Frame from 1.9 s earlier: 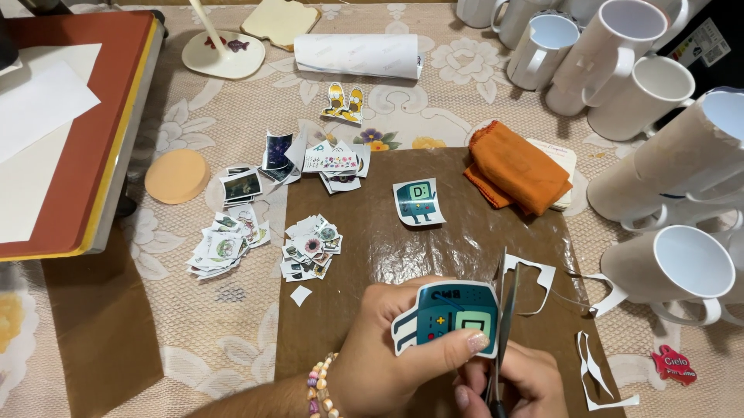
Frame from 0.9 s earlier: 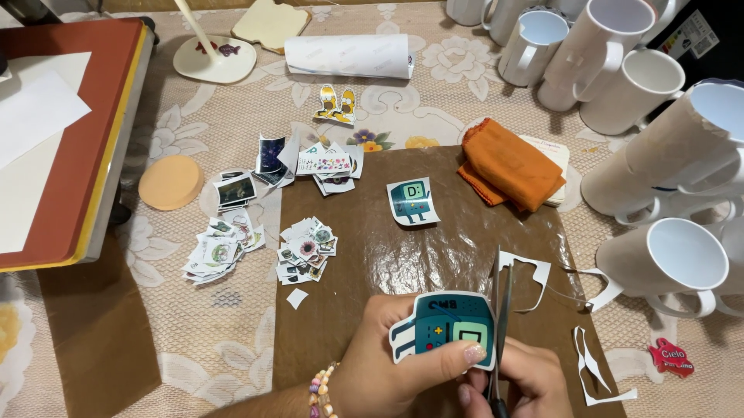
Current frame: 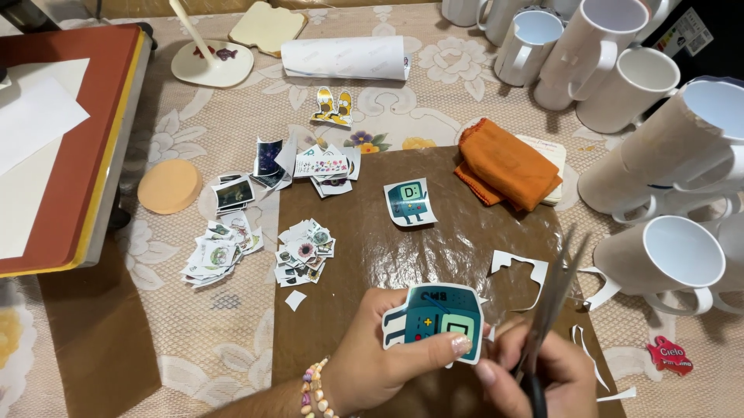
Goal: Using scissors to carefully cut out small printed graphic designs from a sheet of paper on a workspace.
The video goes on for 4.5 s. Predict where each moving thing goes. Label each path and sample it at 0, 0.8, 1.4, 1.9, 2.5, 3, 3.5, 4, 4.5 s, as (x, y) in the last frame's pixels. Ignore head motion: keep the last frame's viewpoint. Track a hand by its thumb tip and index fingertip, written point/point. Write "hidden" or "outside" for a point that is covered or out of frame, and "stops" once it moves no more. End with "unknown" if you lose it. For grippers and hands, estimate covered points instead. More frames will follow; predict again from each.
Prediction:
black-handled scissors: (537, 337) (567, 297) (557, 277) (572, 300) (531, 271) (478, 251) (489, 257) (474, 261) (468, 276)
teal BMO cartoon cutout: (435, 323) (345, 208) (371, 113) stops
teal BMO cartoon cutout: (409, 203) (409, 203) (409, 203) (409, 203) (402, 263) (402, 261) (415, 274) (398, 288) (385, 266)
left hand: (465, 343)/(470, 329) (346, 212)/(351, 199) (373, 115)/(368, 99) (417, 217)/(402, 187) (402, 238)/(402, 233) (386, 253)/(383, 246) (405, 288)/(408, 268) (384, 302)/(414, 290) (410, 282)/(403, 254)
right hand: (474, 365)/(503, 376) (531, 314)/(545, 313) (526, 302)/(536, 298) (546, 327)/(554, 317) (486, 298)/(496, 277) (433, 273)/(456, 269) (454, 258)/(475, 246) (435, 275)/(456, 264) (427, 296)/(450, 290)

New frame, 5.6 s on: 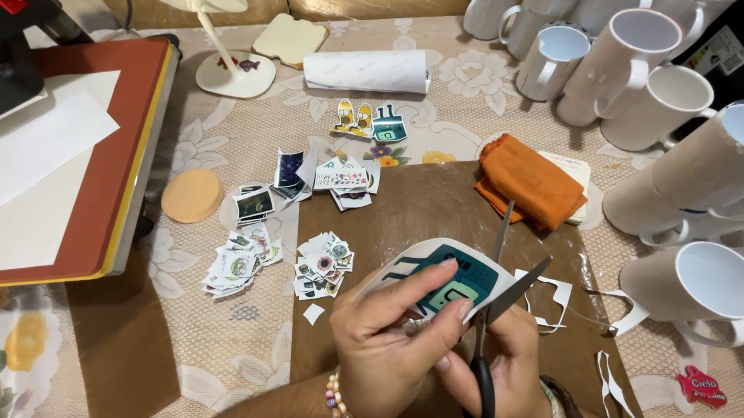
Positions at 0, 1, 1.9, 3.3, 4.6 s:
black-handled scissors: (484, 319) (481, 318) (494, 326) (469, 343) (475, 340)
teal BMO cartoon cutout: (448, 284) (443, 284) (451, 294) (411, 282) (436, 292)
left hand: (465, 303)/(449, 267) (468, 305)/(449, 263) (471, 317)/(459, 277) (414, 313)/(434, 289) (435, 316)/(422, 268)
right hand: (438, 349)/(453, 335) (437, 327)/(467, 348) (452, 327)/(451, 319) (436, 365)/(462, 372) (448, 360)/(470, 370)

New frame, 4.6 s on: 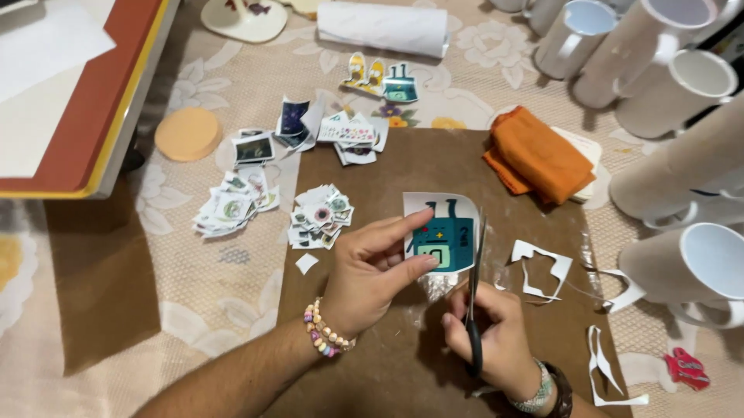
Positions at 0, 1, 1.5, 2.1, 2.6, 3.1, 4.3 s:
black-handled scissors: (473, 296) (462, 311) (461, 309) (470, 310) (470, 308) (473, 308) (457, 317)
teal BMO cartoon cutout: (442, 238) (430, 266) (428, 265) (437, 278) (439, 281) (442, 284) (414, 267)
left hand: (437, 262)/(430, 212) (421, 291)/(420, 247) (420, 290)/(418, 245) (427, 305)/(427, 257) (428, 308)/(429, 260) (430, 313)/(434, 265) (392, 262)/(407, 230)
right hand: (444, 313)/(465, 324) (433, 327)/(457, 338) (435, 328)/(452, 338) (444, 326)/(451, 329) (445, 327)/(443, 319) (453, 329)/(441, 311) (436, 341)/(454, 348)

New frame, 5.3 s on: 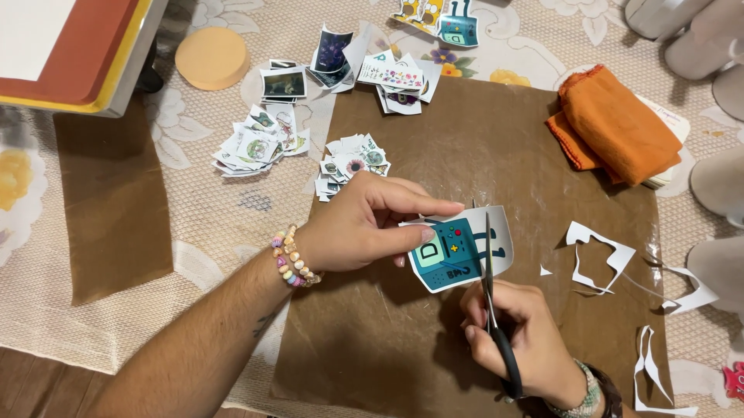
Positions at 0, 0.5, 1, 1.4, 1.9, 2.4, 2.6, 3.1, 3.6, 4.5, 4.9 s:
black-handled scissors: (489, 300) (488, 300) (491, 303) (496, 304) (504, 302) (514, 298) (517, 297) (501, 299) (497, 300) (506, 288) (508, 280)
teal BMO cartoon cutout: (456, 248) (454, 250) (459, 256) (464, 260) (475, 262) (481, 261) (485, 263) (465, 270) (462, 276) (475, 288) (483, 289)
left hand: (433, 235)/(460, 210) (433, 236)/(460, 211) (437, 241)/(464, 217) (441, 246)/(469, 221) (450, 253)/(474, 223) (457, 259)/(477, 224) (461, 265)/(476, 227) (464, 250)/(457, 230) (459, 233)/(447, 261) (467, 255)/(429, 279) (468, 259)/(439, 284)
right hand: (467, 329)/(486, 332) (466, 330)/(485, 335) (469, 330)/(488, 336) (472, 331)/(492, 336) (474, 329)/(496, 334) (481, 324)/(501, 332) (484, 321)/(503, 330) (476, 328)/(496, 336) (470, 330)/(487, 338) (476, 327)/(477, 334) (473, 326)/(494, 336)

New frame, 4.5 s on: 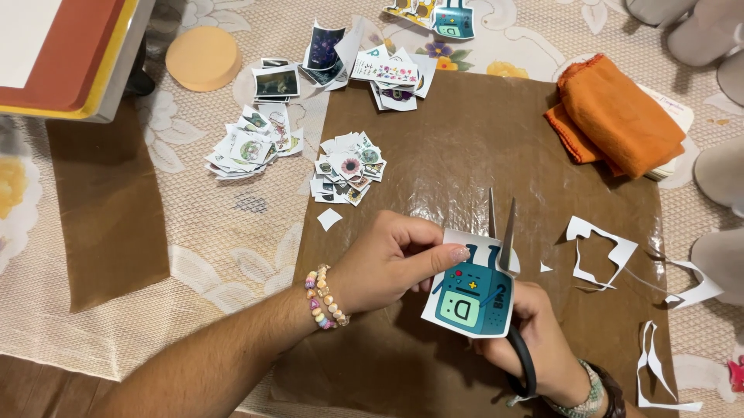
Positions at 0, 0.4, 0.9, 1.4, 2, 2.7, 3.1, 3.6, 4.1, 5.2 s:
black-handled scissors: (505, 286) (507, 277) (506, 274) (510, 279) (510, 281) (492, 297) (489, 297) (503, 290) (499, 295) (506, 282)
teal BMO cartoon cutout: (472, 287) (480, 287) (483, 288) (488, 303) (486, 305) (438, 284) (435, 277) (453, 246) (449, 253) (465, 225)
left hand: (463, 254)/(426, 279) (465, 258)/(436, 283) (467, 259)/(440, 286) (472, 273)/(443, 298) (471, 276)/(439, 300) (450, 251)/(438, 253) (433, 224)/(432, 239) (463, 253)/(455, 257) (464, 264)/(423, 273) (450, 240)/(451, 203)
right hand: (475, 326)/(475, 332) (472, 325)/(493, 334) (467, 323)/(476, 324) (459, 331)/(466, 313) (460, 334)/(472, 314) (462, 326)/(488, 338) (464, 328)/(487, 337) (472, 310)/(493, 323) (469, 314)/(490, 323) (472, 307)/(494, 319)

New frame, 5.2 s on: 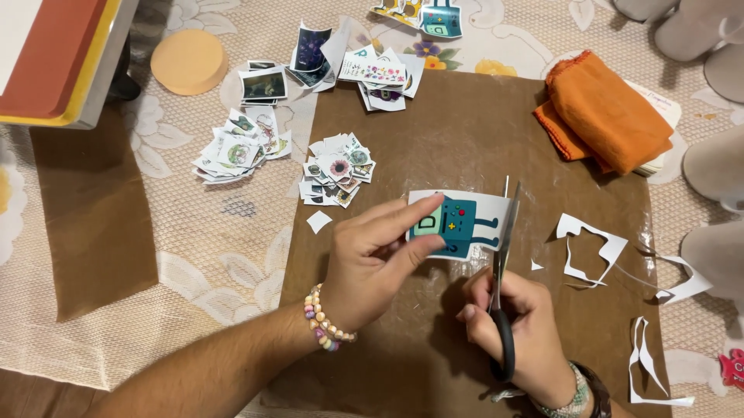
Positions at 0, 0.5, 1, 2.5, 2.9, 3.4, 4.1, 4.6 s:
teal BMO cartoon cutout: (453, 225) (462, 234) (461, 232) (463, 240) (468, 241) (464, 238) (464, 234) (460, 218)
left hand: (439, 240)/(439, 203) (444, 254)/(450, 206) (442, 253)/(450, 203) (442, 263)/(458, 211) (449, 264)/(455, 212) (450, 264)/(452, 211) (444, 251)/(452, 211) (441, 246)/(445, 200)

